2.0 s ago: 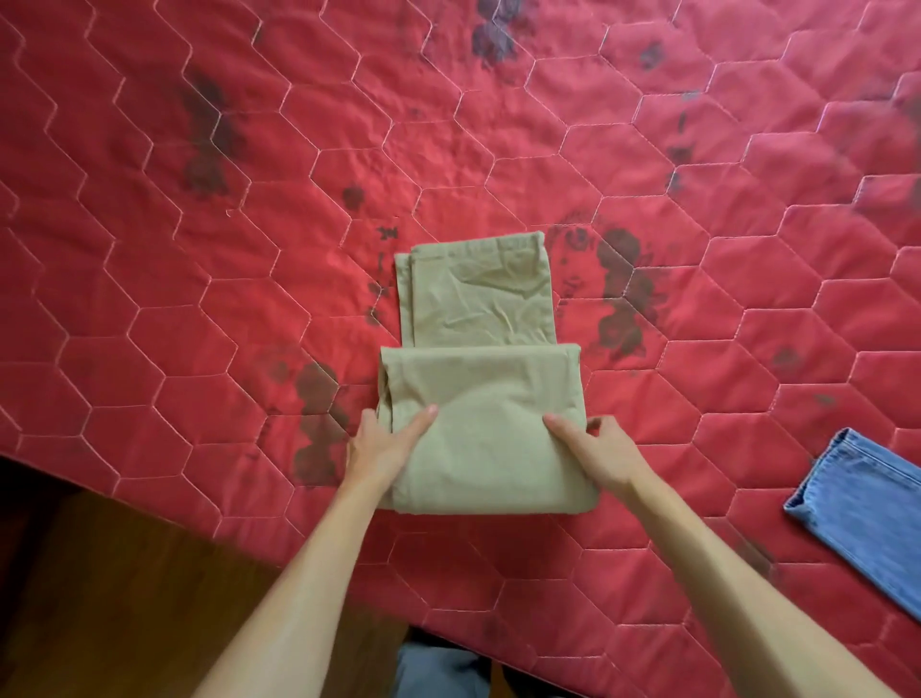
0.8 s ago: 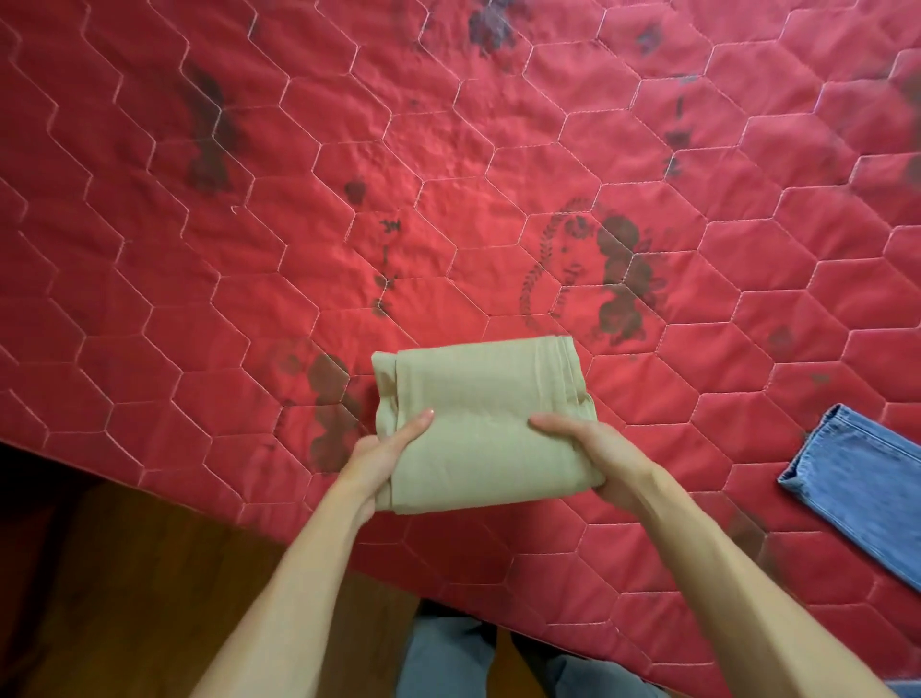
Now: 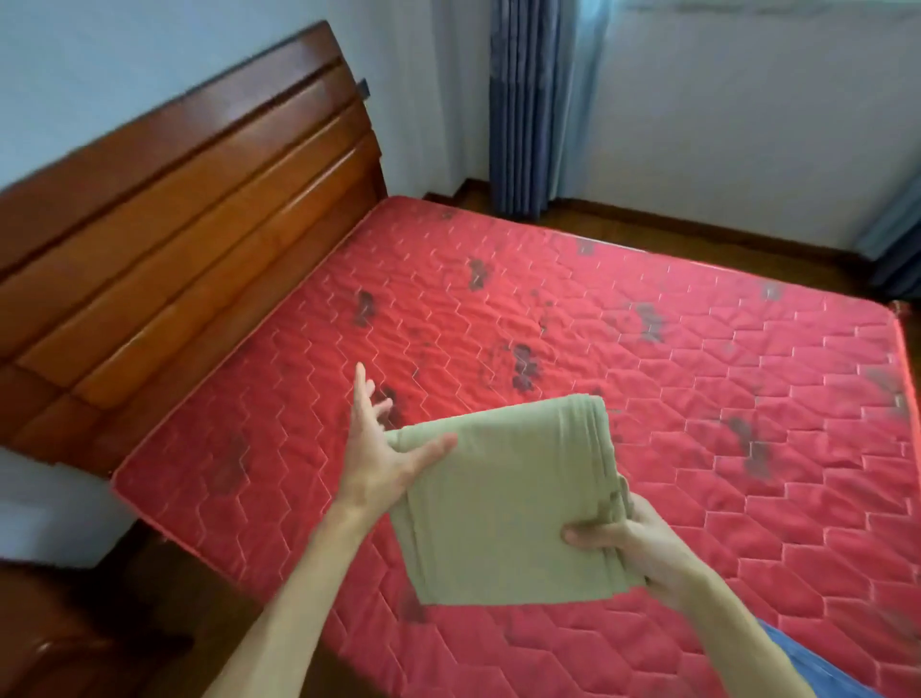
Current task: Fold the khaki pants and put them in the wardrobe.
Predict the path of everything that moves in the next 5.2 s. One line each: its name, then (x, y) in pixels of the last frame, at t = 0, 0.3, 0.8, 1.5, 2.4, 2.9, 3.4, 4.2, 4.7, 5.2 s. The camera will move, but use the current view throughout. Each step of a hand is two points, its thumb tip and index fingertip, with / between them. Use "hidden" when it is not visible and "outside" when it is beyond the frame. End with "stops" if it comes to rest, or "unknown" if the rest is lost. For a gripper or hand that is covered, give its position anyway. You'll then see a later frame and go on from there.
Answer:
khaki pants: (511, 501) (404, 568) outside outside hidden hidden hidden hidden hidden hidden
left hand: (463, 437)/(368, 358) (381, 405)/(395, 399) outside unknown
right hand: (575, 553)/(559, 501) (468, 549)/(452, 550) outside outside unknown

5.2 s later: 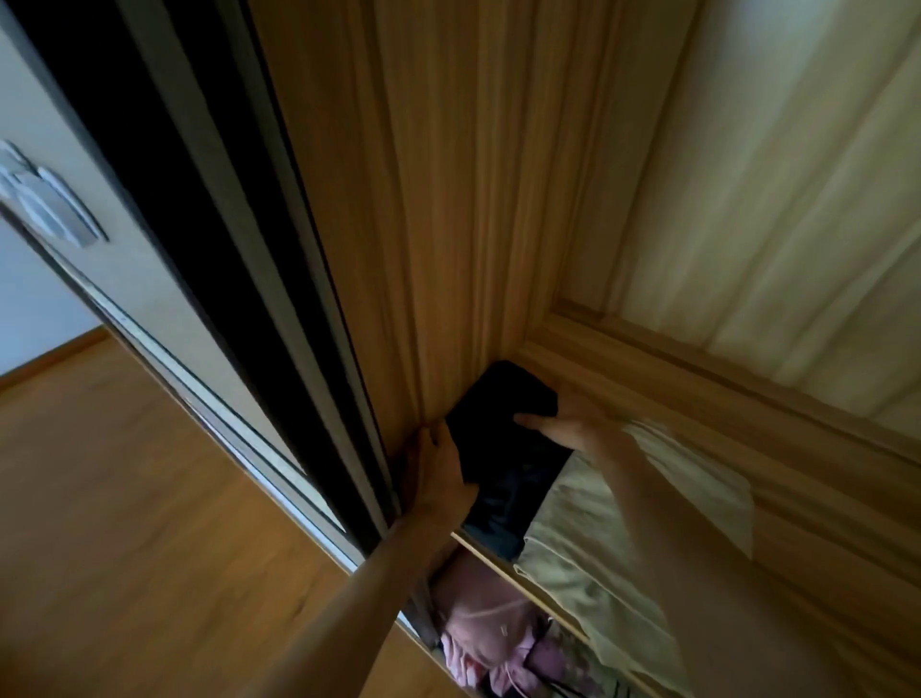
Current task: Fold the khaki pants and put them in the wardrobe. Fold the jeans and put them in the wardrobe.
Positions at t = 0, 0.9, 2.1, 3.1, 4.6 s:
folded black garment: (501, 453) (644, 533) hidden hidden hidden
left hand: (475, 483)/(441, 423) (614, 529)/(566, 491) outside outside outside
right hand: (507, 416)/(549, 386) (653, 462)/(665, 429) outside outside outside

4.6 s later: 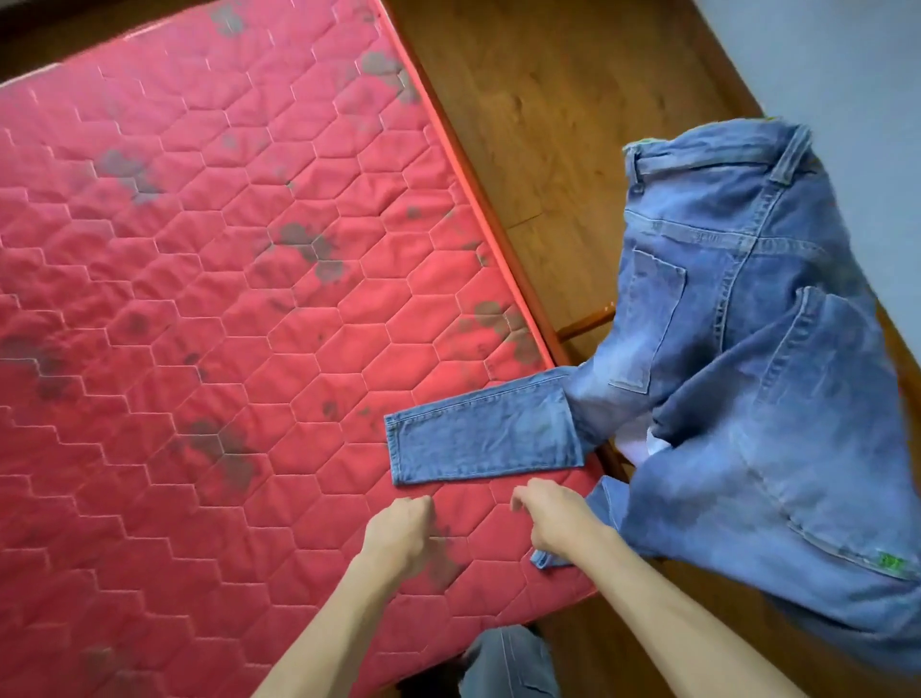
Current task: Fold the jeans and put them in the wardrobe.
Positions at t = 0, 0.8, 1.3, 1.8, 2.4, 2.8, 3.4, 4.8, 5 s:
blue jeans: (734, 374) (683, 377) (702, 397) (710, 409) (673, 421) (628, 489) (156, 460) hidden hidden
left hand: (435, 530)/(427, 521) (438, 440)/(442, 411) (542, 429)/(523, 385) (654, 397)/(673, 397) (730, 398)/(703, 417) (582, 440)/(565, 352) unknown
right hand: (544, 520)/(514, 504) (539, 434)/(534, 389) (439, 549)/(442, 539) (600, 506)/(579, 463) (806, 381)/(847, 416) (778, 481)/(838, 487) unknown

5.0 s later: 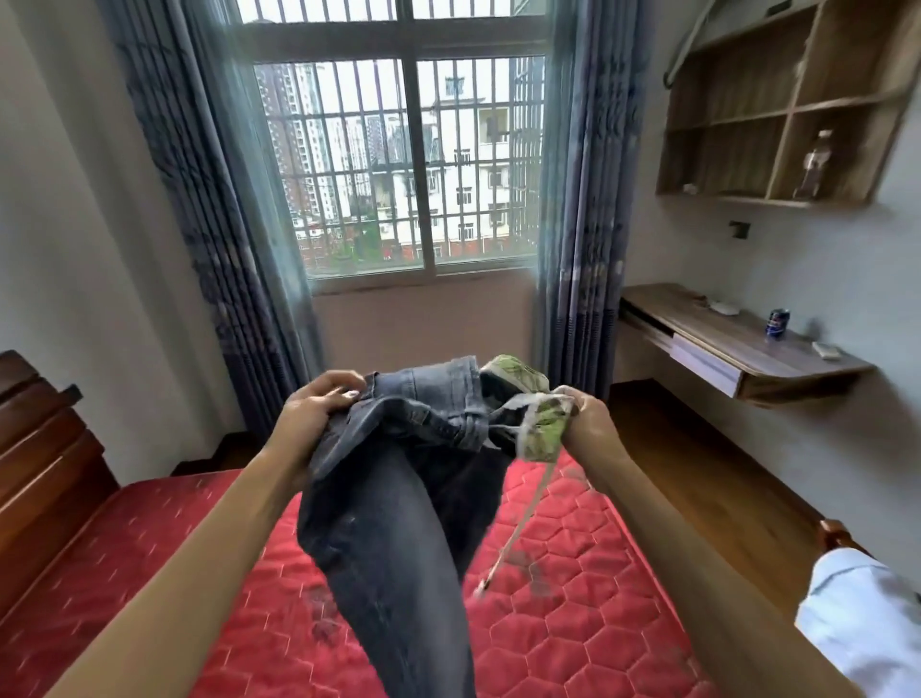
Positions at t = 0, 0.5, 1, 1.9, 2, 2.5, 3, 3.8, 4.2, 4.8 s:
blue jeans: (410, 496) (519, 490) (584, 484) (511, 498) (509, 495) (505, 491) (486, 510) (361, 394) (394, 590) outside
left hand: (360, 406)/(371, 387) (537, 539)/(456, 428) (467, 431)/(469, 445) (463, 392)/(447, 428) (487, 393)/(466, 430) (447, 366)/(486, 388) (443, 408)/(438, 395) (323, 319)/(306, 314) (371, 618)/(343, 605) outside
right hand: (540, 416)/(537, 417) (522, 338)/(536, 317) (616, 371)/(606, 322) (540, 384)/(551, 408) (512, 379)/(532, 406) (499, 394)/(499, 371) (524, 380)/(517, 365) (427, 315)/(423, 291) (471, 588)/(460, 563) outside

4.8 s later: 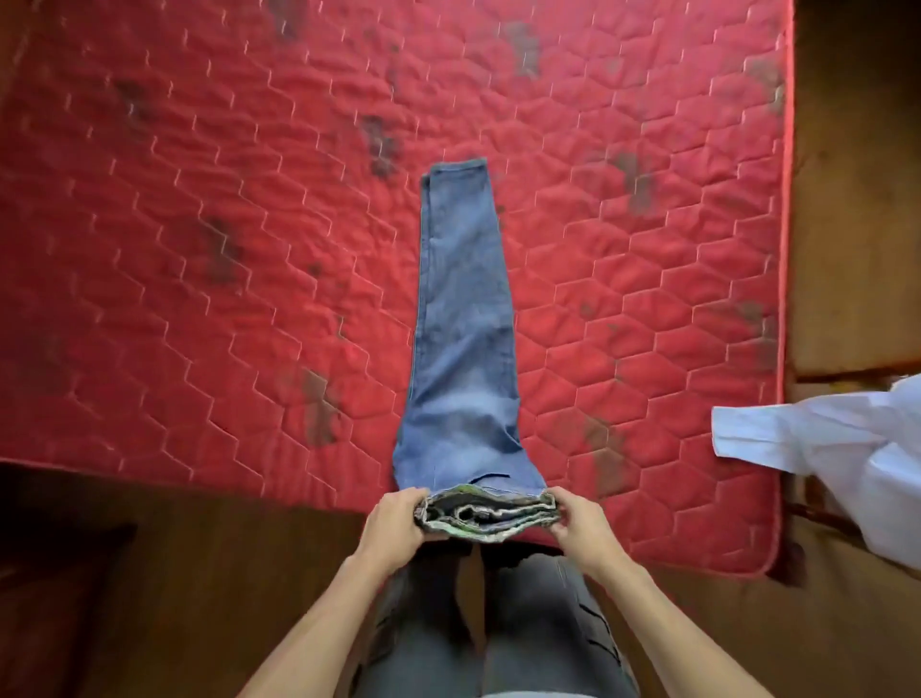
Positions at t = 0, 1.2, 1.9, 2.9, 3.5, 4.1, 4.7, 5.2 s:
blue jeans: (463, 367) (462, 379) (462, 355) (453, 425) (432, 358) (442, 381) (426, 366) (288, 280)
left hand: (456, 534)/(433, 521) (429, 446)/(418, 467) (387, 426)/(402, 418) (431, 466)/(412, 467) (360, 345)/(388, 376) (418, 383)/(406, 392) (383, 357)/(403, 373) (127, 298)/(156, 323)
right hand: (555, 531)/(532, 513) (499, 466)/(503, 481) (534, 395)/(515, 382) (498, 468)/(513, 488) (457, 341)/(470, 335) (461, 390)/(470, 388) (464, 372)/(457, 372) (342, 351)/(335, 272)

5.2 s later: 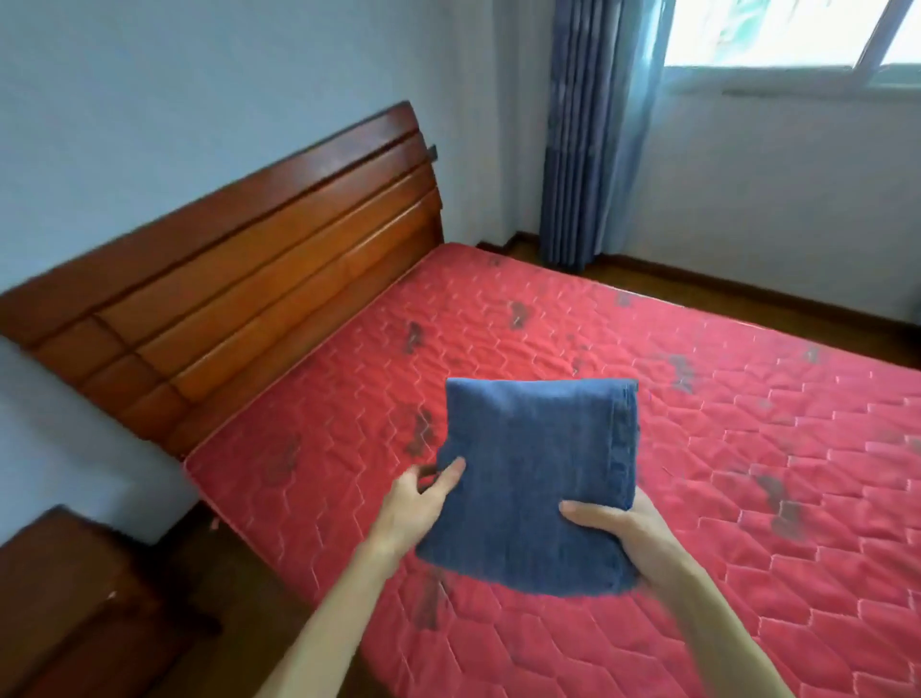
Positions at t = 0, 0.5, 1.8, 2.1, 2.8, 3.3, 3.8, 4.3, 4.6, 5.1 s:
blue jeans: (535, 482) (306, 462) outside outside hidden hidden hidden hidden outside outside
left hand: (463, 462)/(455, 476) (160, 485)/(215, 485) outside outside unknown
right hand: (564, 523)/(559, 487) (306, 493)/(318, 454) outside outside unknown

